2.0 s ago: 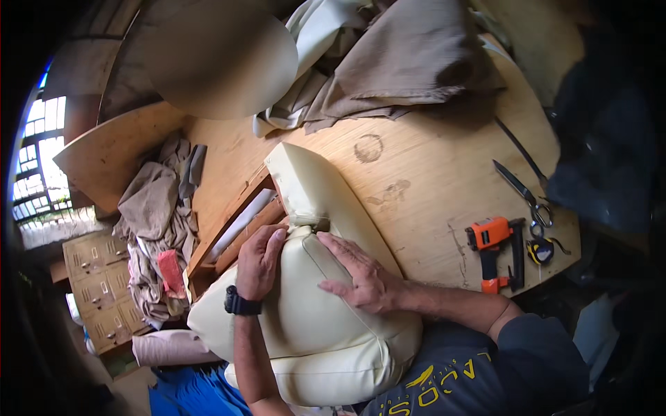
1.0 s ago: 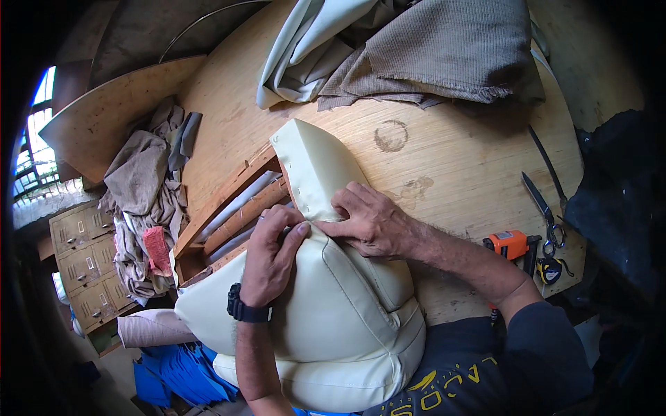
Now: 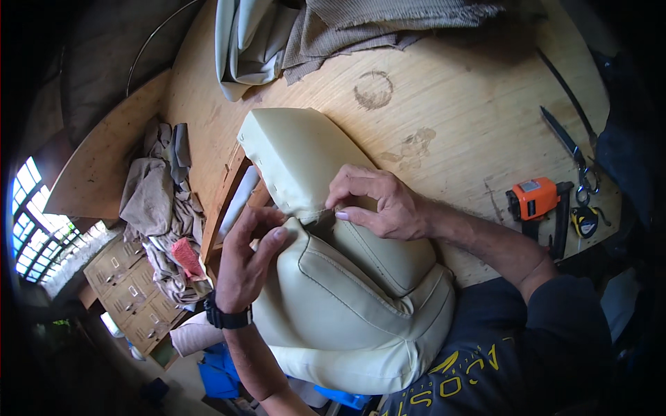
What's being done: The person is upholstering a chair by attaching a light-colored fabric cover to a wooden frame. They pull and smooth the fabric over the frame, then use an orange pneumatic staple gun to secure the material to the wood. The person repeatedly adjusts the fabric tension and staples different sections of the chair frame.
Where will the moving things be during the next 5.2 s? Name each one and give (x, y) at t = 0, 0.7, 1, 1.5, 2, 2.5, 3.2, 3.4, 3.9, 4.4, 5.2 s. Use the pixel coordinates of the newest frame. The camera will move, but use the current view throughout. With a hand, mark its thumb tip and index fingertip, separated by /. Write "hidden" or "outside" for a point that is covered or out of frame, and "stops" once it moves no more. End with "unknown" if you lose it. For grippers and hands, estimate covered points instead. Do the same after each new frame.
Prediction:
cream upholstered chair section with wooden frame: (317, 260) (317, 262) (313, 268) (309, 268) (319, 258) (323, 260) (299, 262) (305, 259) (317, 259) (315, 260) (341, 246)
left hand: (284, 233)/(282, 224) (304, 232)/(300, 231) (290, 226)/(285, 222) (289, 223)/(293, 229) (299, 234)/(295, 228) (288, 228)/(292, 229) (283, 227)/(284, 221) unknown
right hand: (343, 217)/(331, 206) (337, 223)/(318, 217) (332, 228)/(321, 226) (339, 213)/(339, 210) (350, 213)/(345, 206) (349, 221)/(360, 218) (334, 223)/(355, 244) (335, 222)/(342, 233) (343, 217)/(331, 198) (334, 212)/(345, 208) (354, 216)/(353, 177)

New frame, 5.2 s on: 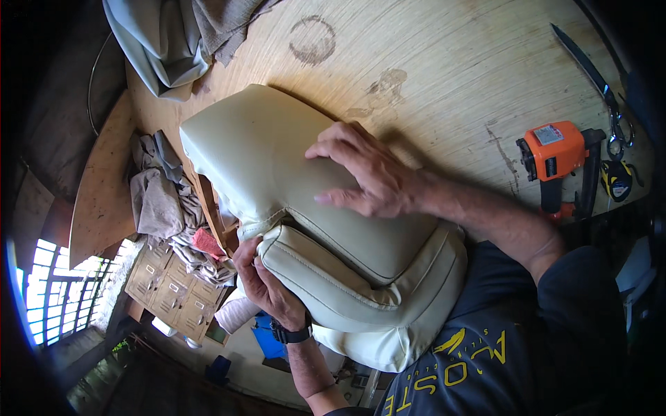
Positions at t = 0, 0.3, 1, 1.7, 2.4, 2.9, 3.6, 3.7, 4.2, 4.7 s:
cream upholstered chair section with wooden frame: (317, 234) (317, 235) (312, 247) (306, 253) (294, 280) (315, 235) (314, 229) (313, 226) (311, 216) (314, 291)
left hand: (255, 258)/(255, 241) (251, 248)/(258, 245) (253, 245)/(259, 242) (256, 244)/(264, 241) (263, 232)/(258, 230) (378, 310)/(382, 303) (394, 283)/(398, 272) (388, 284)/(392, 272) (318, 294)/(314, 278) (321, 323)/(297, 318)
right hand: (321, 203)/(313, 154) (323, 212)/(307, 155) (309, 206)/(295, 204) (304, 231)/(298, 226) (232, 157)/(220, 135) (227, 163)/(223, 125) (262, 123)/(292, 69) (303, 128)/(341, 77) (307, 363)/(268, 359) (349, 295)/(313, 282)

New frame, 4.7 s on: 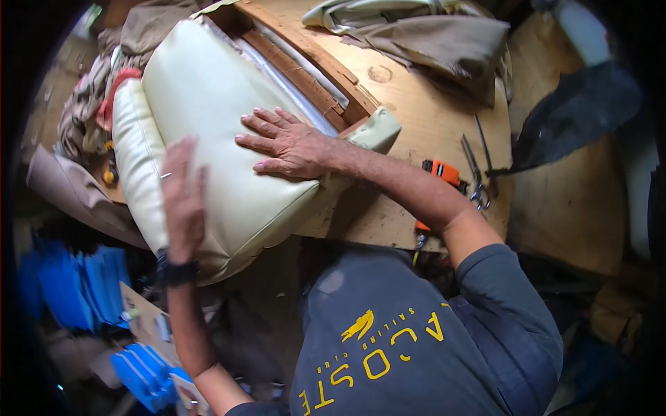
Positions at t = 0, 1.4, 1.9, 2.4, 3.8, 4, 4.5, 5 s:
cream upholstered chair section with wooden frame: (234, 140) (260, 152) (266, 147) (277, 153) (282, 143) (285, 140) (279, 138) (271, 142)
left hand: (199, 171)/(188, 142) (310, 149)/(298, 150) (311, 170)/(306, 166) (308, 167)/(311, 164) (305, 173)/(321, 170) (309, 173)/(321, 170) (313, 177)/(324, 171) (310, 165)/(319, 157)
right hand: (256, 172)/(238, 139) (315, 186)/(320, 182) (312, 192)/(315, 189) (312, 184)/(301, 195) (312, 189)/(309, 176) (335, 191)/(343, 178) (312, 183)/(359, 156) (318, 176)/(354, 153)

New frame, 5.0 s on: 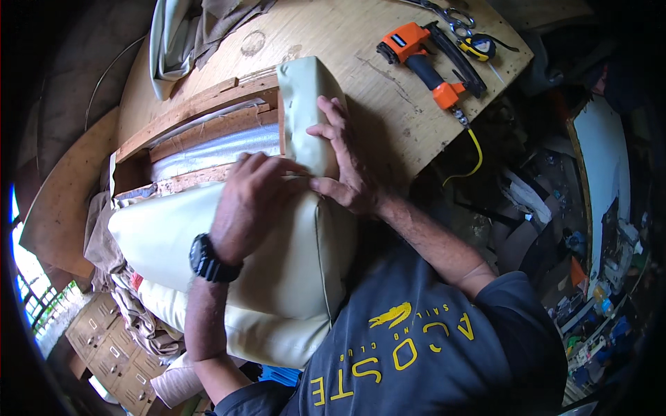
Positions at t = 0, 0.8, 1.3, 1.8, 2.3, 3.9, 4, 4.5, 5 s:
cream upholstered chair section with wooden frame: (245, 218) (297, 216) (300, 219) (295, 221) (279, 227) (235, 237) (234, 238) (228, 245) (231, 246)
left hand: (293, 188)/(290, 174) (271, 183)/(249, 191) (265, 189)/(248, 190) (259, 203)/(258, 198) (249, 199)/(253, 191) (246, 199)/(239, 203) (250, 192)/(245, 202) (253, 187)/(235, 191) (263, 171)/(254, 172)
right hand: (310, 188)/(311, 129) (295, 182)/(287, 116) (328, 219)/(320, 204) (324, 212)/(318, 200) (338, 195)/(332, 186) (299, 235)/(297, 211) (302, 232)/(298, 211) (277, 292)/(259, 234) (280, 276)/(266, 224)

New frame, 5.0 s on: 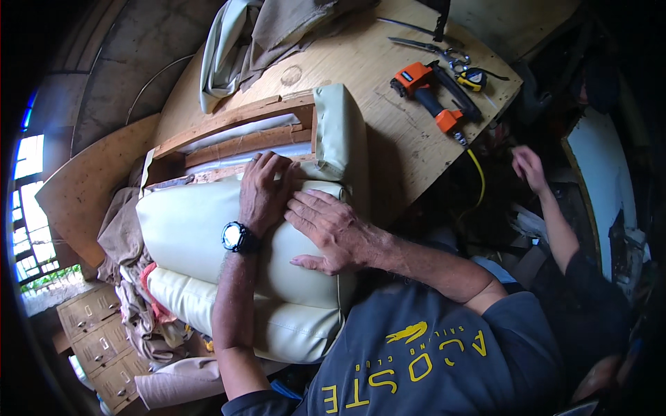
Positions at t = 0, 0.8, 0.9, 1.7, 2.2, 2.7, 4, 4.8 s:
cream upholstered chair section with wooden frame: (255, 226) (248, 230) (249, 230) (262, 223) (305, 212) (278, 217) (254, 225) (252, 227)
left hand: (293, 167)/(285, 169) (324, 186)/(321, 181) (327, 184)/(324, 179) (319, 172)/(318, 170) (301, 181)/(299, 177) (313, 175)/(313, 170) (316, 182)/(315, 177) (321, 181)/(317, 181)
right hand: (295, 260)/(290, 211) (328, 210)/(347, 184) (330, 214)/(349, 189) (323, 252)/(316, 212) (296, 352)/(272, 310) (334, 208)/(331, 177) (330, 182)/(343, 138) (443, 109)/(445, 89)

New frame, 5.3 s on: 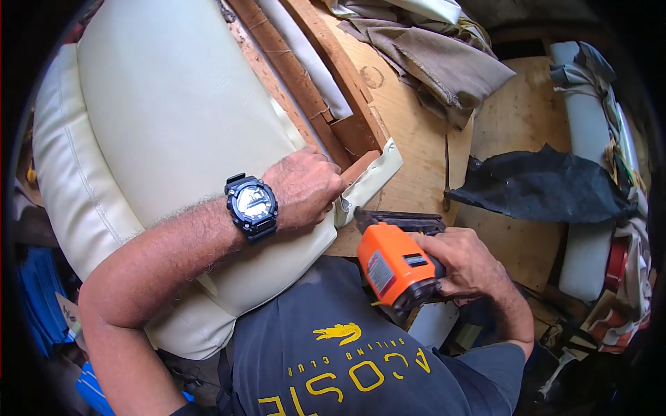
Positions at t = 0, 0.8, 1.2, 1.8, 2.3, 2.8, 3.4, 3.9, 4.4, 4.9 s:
cream upholstered chair section with wooden frame: (193, 146) (193, 158) (194, 158) (191, 148) (216, 95) outside stops
orange pneumatic staple gun: (401, 260) (378, 241) (377, 239) (397, 257) (417, 246) (425, 265) (379, 369) (324, 413) outside outside
left hand: (322, 199)/(321, 194) (319, 205)/(322, 197) (317, 207)/(321, 197) (312, 204)/(312, 198) (341, 213)/(341, 202) (401, 242)/(387, 249) (364, 330)/(361, 322) (336, 376)/(324, 369) outside/(270, 415) (246, 414)/(243, 408)
right hand: (426, 276)/(409, 234) (416, 264)/(386, 228) (411, 265)/(384, 229) (411, 288)/(398, 262) (371, 266)/(388, 232) (365, 253)/(392, 236) (339, 329)/(353, 337) (303, 373)/(309, 383) (255, 411)/(250, 413) (218, 406)/(202, 400)

